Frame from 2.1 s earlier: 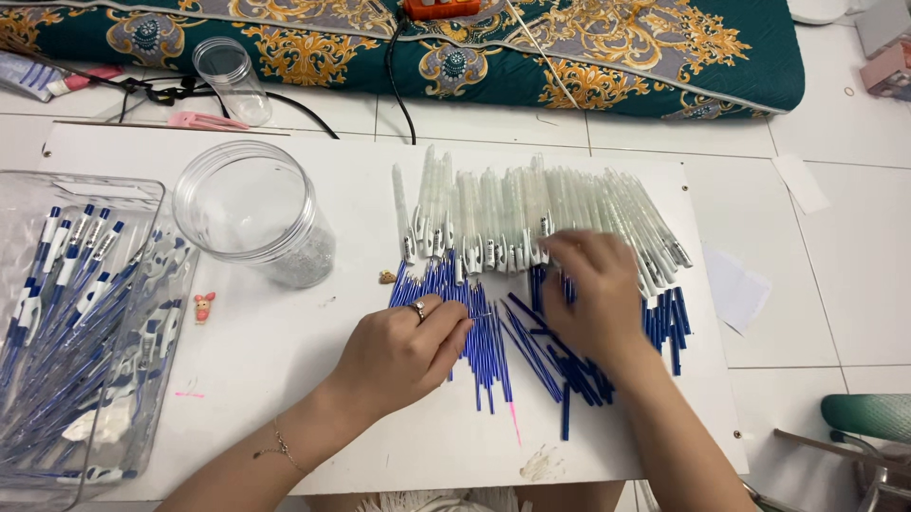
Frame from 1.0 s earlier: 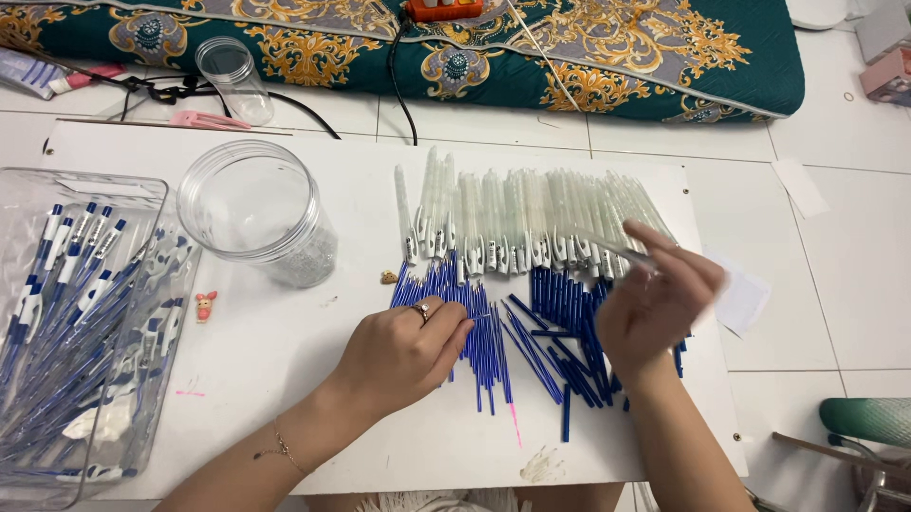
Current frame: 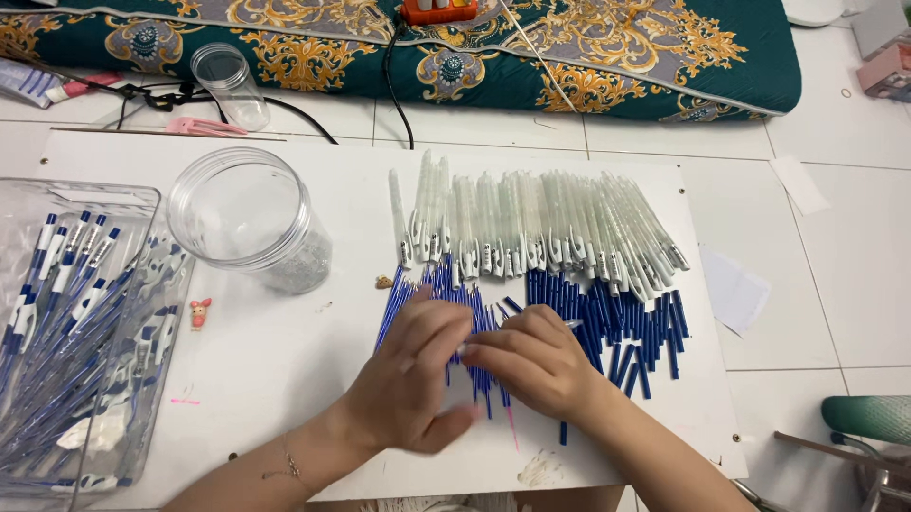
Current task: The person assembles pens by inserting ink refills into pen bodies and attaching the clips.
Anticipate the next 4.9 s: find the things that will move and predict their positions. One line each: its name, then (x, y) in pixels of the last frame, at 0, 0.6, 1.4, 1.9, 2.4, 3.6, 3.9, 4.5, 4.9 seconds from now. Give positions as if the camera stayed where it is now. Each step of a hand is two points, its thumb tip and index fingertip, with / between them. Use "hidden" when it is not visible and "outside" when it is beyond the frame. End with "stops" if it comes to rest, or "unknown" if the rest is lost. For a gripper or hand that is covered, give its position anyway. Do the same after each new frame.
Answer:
clear pen barrel with white clip: (515, 338) (507, 342) (488, 327) (481, 320) (480, 315) (483, 322) (480, 320) (478, 314) (121, 267)
short dark blue pen plunger: hidden hidden hidden (556, 281) (534, 313) (517, 321) (511, 318) (508, 312) (154, 254)
left hand: (461, 413)/(461, 339) (486, 358)/(493, 333) (461, 328)/(472, 311) (448, 311)/(465, 308) (442, 306)/(460, 304) (454, 314)/(465, 311) (450, 312)/(462, 308) (441, 308)/(458, 299) (102, 303)/(75, 278)
right hand: (480, 361)/(470, 348) (523, 336)/(532, 312) (514, 310)/(516, 302) (550, 293)/(556, 260) (546, 316)/(554, 310) (515, 316)/(502, 315) (510, 317)/(499, 313) (514, 311)/(496, 308) (492, 332)/(483, 325)

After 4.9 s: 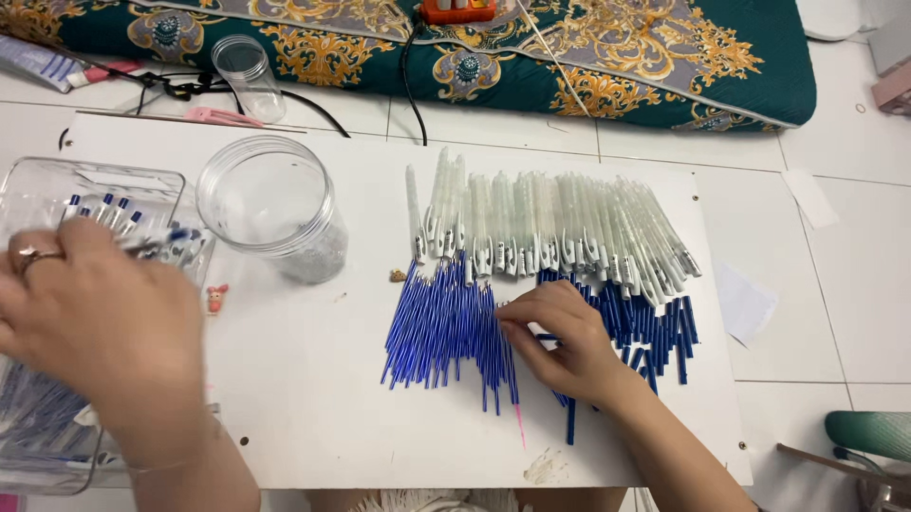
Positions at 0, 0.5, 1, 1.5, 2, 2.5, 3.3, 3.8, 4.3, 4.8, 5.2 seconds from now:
bunch of small metal springs: hidden hidden hidden hidden hidden hidden (270, 199) (446, 221) (530, 295) (523, 297) (520, 293)
left hand: (127, 278)/(102, 253) (122, 269)/(94, 243) (296, 224)/(299, 248) (321, 246)/(306, 216) (331, 232)/(326, 222) (295, 230)/(293, 237) (243, 200)/(235, 215) (405, 218)/(393, 238) (502, 293)/(499, 298) (503, 295)/(514, 288) (498, 289)/(504, 286)
right hand: (505, 324)/(497, 317) (500, 317)/(496, 312) (493, 326)/(487, 314) (494, 321)/(487, 315) (500, 320)/(496, 315) (499, 323)/(493, 315) (501, 319)/(496, 311) (547, 294)/(524, 285) (541, 303)/(527, 281) (535, 301)/(525, 294) (530, 296)/(534, 287)

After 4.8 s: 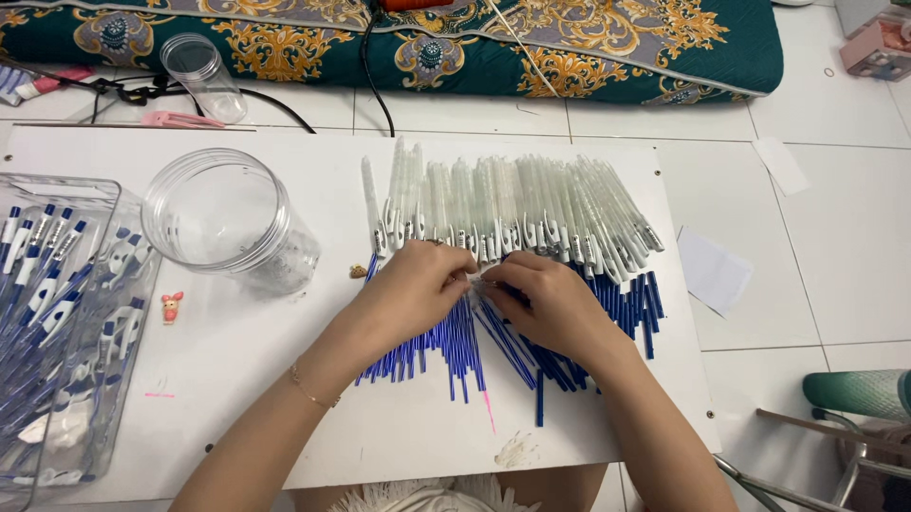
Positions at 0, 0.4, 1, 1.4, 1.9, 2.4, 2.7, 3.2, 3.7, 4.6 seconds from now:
thin blue ink refill: hidden hidden hidden hidden hidden hidden (516, 279) (516, 271) (522, 272) (457, 243)
left hand: (461, 283)/(473, 276) (452, 279)/(459, 275) (427, 250)/(424, 255) (423, 246)/(416, 244) (411, 232)/(406, 235) (421, 242)/(425, 230) (429, 254)/(446, 244) (446, 275)/(464, 270) (446, 278)/(464, 274) (447, 280)/(456, 268)
right hand: (494, 287)/(484, 281) (490, 283)/(494, 274) (428, 359)/(462, 349) (448, 355)/(457, 347) (425, 345)/(412, 346) (446, 346)/(415, 360) (541, 282)/(540, 281) (548, 270)/(547, 266) (558, 271)/(557, 268) (587, 235)/(608, 226)

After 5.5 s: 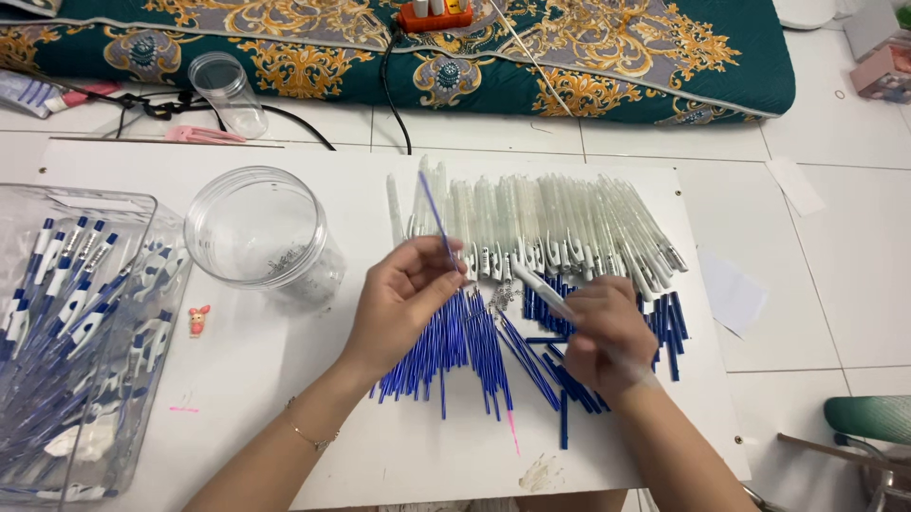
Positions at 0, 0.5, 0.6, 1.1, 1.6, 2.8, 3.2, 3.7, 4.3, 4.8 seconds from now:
thin blue ink refill: (437, 220) (433, 243) (438, 244) (439, 246) (430, 233) hidden hidden hidden hidden hidden
clear pen barrel with white clip: (569, 313) (527, 361) (526, 362) (502, 366) (490, 314) (491, 291) (496, 305) (497, 312) (494, 303) (485, 303)
short dark blue pen plunger: hidden hidden hidden hidden hidden (575, 276) (565, 291) (548, 294) (525, 294) (386, 276)
left hand: (463, 279)/(464, 252) (455, 276)/(443, 240) (459, 279)/(448, 245) (469, 290)/(470, 276) (473, 293)/(498, 268) (480, 298)/(499, 273) (487, 303)/(511, 288) (502, 322)/(515, 298) (488, 311)/(501, 293) (484, 310)/(490, 274)
right hand: (580, 335)/(574, 330) (510, 373)/(530, 369) (506, 377)/(527, 372) (481, 371)/(502, 377) (503, 338)/(492, 342) (571, 288)/(576, 251) (569, 291)/(591, 274) (543, 298)/(549, 268) (544, 283)/(524, 278) (521, 297)/(505, 282)

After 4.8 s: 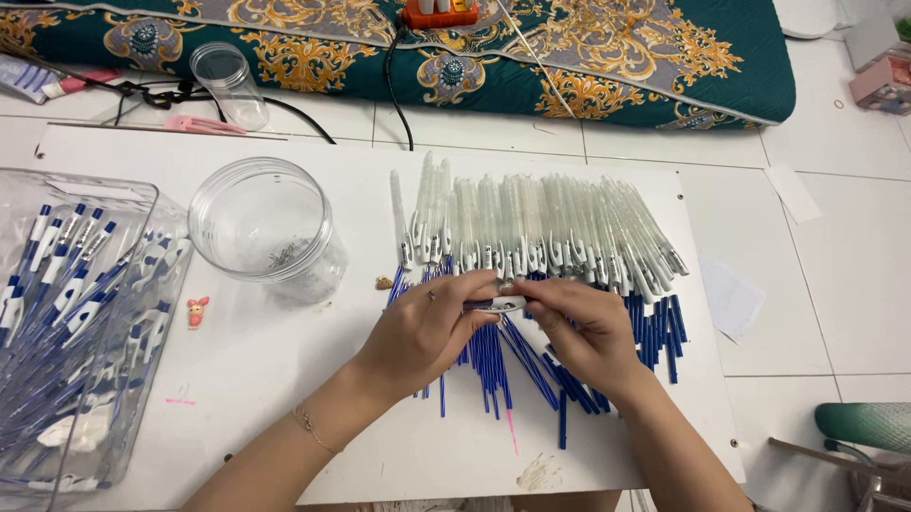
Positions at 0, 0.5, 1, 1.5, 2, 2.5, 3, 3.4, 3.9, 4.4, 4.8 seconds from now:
clear pen barrel with white clip: (494, 304) (491, 310) outside hidden hidden hidden hidden hidden hidden hidden hidden
short dark blue pen plunger: (397, 275) (216, 247) outside hidden hidden hidden hidden hidden hidden hidden hidden
thin blue ink refill: hidden hidden hidden hidden hidden hidden (491, 312) (497, 318) (508, 311) (512, 321) (513, 323)
left hand: (493, 311)/(500, 275) (491, 315)/(497, 288) (4, 323)/outside (13, 279)/(6, 278) (380, 312)/(386, 298) (379, 329)/(379, 320) (479, 326)/(473, 321) (491, 329)/(480, 328) (503, 317)/(507, 310) (501, 326)/(503, 325) (500, 326)/(503, 327)
right hand: (530, 300)/(514, 284) (524, 310)/(509, 289) (517, 325)/(502, 293) (491, 320)/(480, 303) (485, 322)/(482, 317) (501, 305)/(487, 300) (524, 300)/(517, 292) (524, 307)/(518, 299) (575, 252)/(581, 239) (590, 250)/(595, 254) (592, 252)/(597, 255)

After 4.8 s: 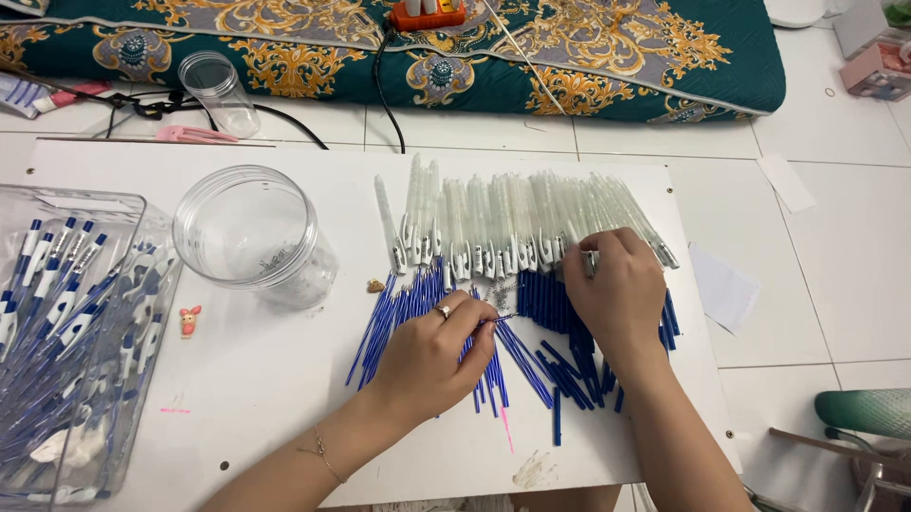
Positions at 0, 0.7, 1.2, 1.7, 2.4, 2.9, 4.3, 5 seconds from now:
thin blue ink refill: (501, 320) (500, 318) (498, 317) (475, 304) hidden hidden hidden hidden
clear pen barrel with white clip: (589, 249) (597, 196) (598, 202) (534, 272) (484, 295) (464, 310) (495, 300) (489, 314)
short dark blue pen plunger: hidden hidden hidden hidden hidden hidden (578, 283) (550, 320)
left hand: (488, 324)/(492, 324) (487, 326)/(489, 325) (485, 325)/(488, 323) (469, 308)/(470, 307) (458, 345)/(450, 280) (483, 317)/(492, 298) (482, 301)/(491, 289) (473, 303)/(469, 317)
right hand: (580, 247)/(586, 250) (591, 234)/(591, 198) (607, 224)/(602, 208) (570, 254)/(542, 265) (525, 284)/(497, 286) (495, 316)/(488, 307) (577, 293)/(590, 260) (569, 324)/(584, 321)

